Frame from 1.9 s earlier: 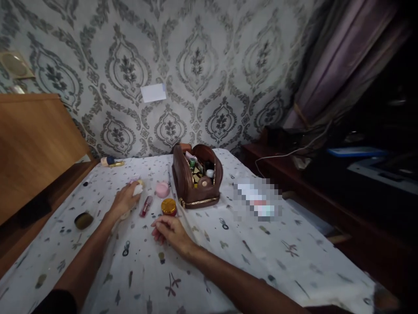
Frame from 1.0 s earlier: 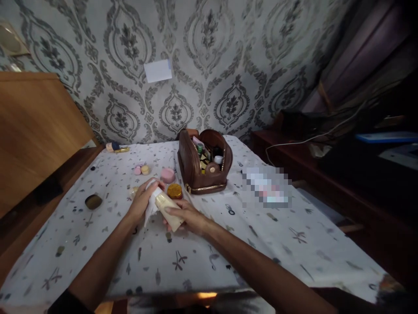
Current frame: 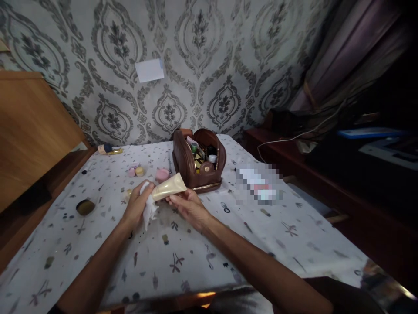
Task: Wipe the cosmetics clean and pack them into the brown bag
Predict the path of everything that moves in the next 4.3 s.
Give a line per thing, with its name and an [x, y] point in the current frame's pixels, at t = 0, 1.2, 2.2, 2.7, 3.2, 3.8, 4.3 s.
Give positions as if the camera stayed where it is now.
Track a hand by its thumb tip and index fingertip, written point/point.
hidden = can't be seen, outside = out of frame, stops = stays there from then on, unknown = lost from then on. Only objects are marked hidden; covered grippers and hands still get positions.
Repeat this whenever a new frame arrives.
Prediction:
white wipe: [149, 207] [144, 204] [148, 185] [156, 187] [146, 183] [158, 189] [177, 212]
cream tube with white cap: [168, 188] [159, 218] [165, 202] [167, 205] [165, 199] [171, 195] [176, 186]
left hand: [154, 183]/[154, 191] [148, 181]/[148, 188] [147, 182]/[146, 188] [155, 191]/[154, 188] [146, 184]/[142, 174] [158, 194]/[160, 184] [174, 215]/[178, 209]
right hand: [170, 196]/[170, 190] [159, 211]/[156, 212] [169, 195]/[163, 193] [167, 198]/[163, 196] [169, 195]/[163, 191] [172, 191]/[167, 189] [178, 182]/[172, 183]

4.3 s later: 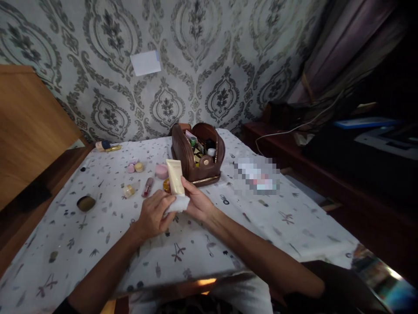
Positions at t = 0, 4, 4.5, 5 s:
cream tube with white cap: [176, 180] [187, 127] [188, 125] hidden
right hand: [178, 175]/[172, 176] [191, 129]/[185, 128] [199, 115]/[193, 118] [193, 157]/[187, 161]

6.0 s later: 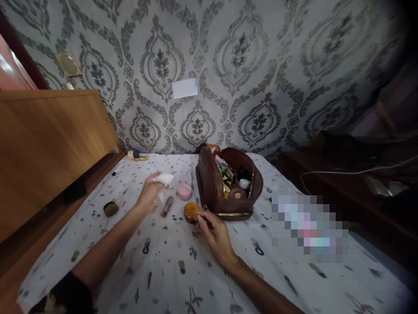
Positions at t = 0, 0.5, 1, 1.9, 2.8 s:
white wipe: [164, 183] [155, 175] [191, 189] [204, 206] hidden
left hand: [166, 183]/[165, 176] [165, 165]/[159, 161] [192, 195]/[191, 190] [211, 211]/[205, 206] unknown
right hand: [198, 218]/[193, 217] [199, 214]/[194, 214] [201, 214]/[196, 214] [197, 221]/[201, 210] [201, 217]/[201, 202]

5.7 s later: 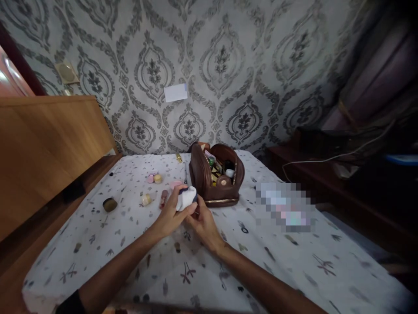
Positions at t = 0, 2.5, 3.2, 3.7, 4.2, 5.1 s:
white wipe: [186, 198] hidden [167, 196] [172, 192] [174, 194] [178, 197]
peach jar with navy lid: [189, 195] [184, 200] [181, 204] [183, 201] [179, 205] [190, 198]
right hand: [183, 210]/[188, 190] [190, 201]/[184, 202] [187, 205]/[179, 206] [193, 193]/[182, 197] [189, 205]/[181, 196] [193, 198]/[190, 192]

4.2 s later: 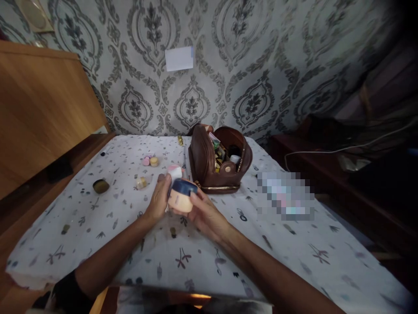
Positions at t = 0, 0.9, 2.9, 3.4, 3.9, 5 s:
white wipe: [172, 179] [177, 183] hidden hidden [189, 187] [190, 184]
peach jar with navy lid: [182, 195] [192, 186] [216, 130] [208, 133] stops
right hand: [191, 193]/[181, 182] [195, 185]/[191, 177] [223, 142]/[214, 132] [212, 141]/[205, 131] [210, 141]/[210, 132] unknown

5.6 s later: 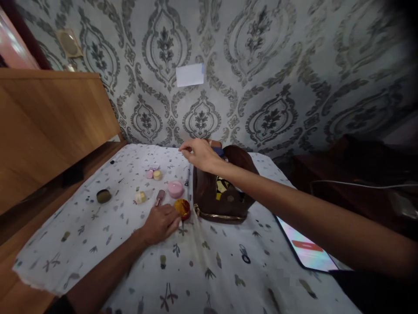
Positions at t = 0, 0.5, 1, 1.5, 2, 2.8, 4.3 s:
white wipe: [181, 215] [177, 220] hidden hidden hidden [153, 202] [152, 208]
slim gold cosmetic tube: hidden hidden hidden [178, 153] [177, 163] [173, 199] [161, 214]
left hand: [178, 215]/[174, 224] [177, 215]/[173, 223] [182, 218]/[176, 219] [183, 217]/[178, 217] [179, 228]/[179, 216] [159, 193]/[161, 196] [157, 190]/[156, 201]

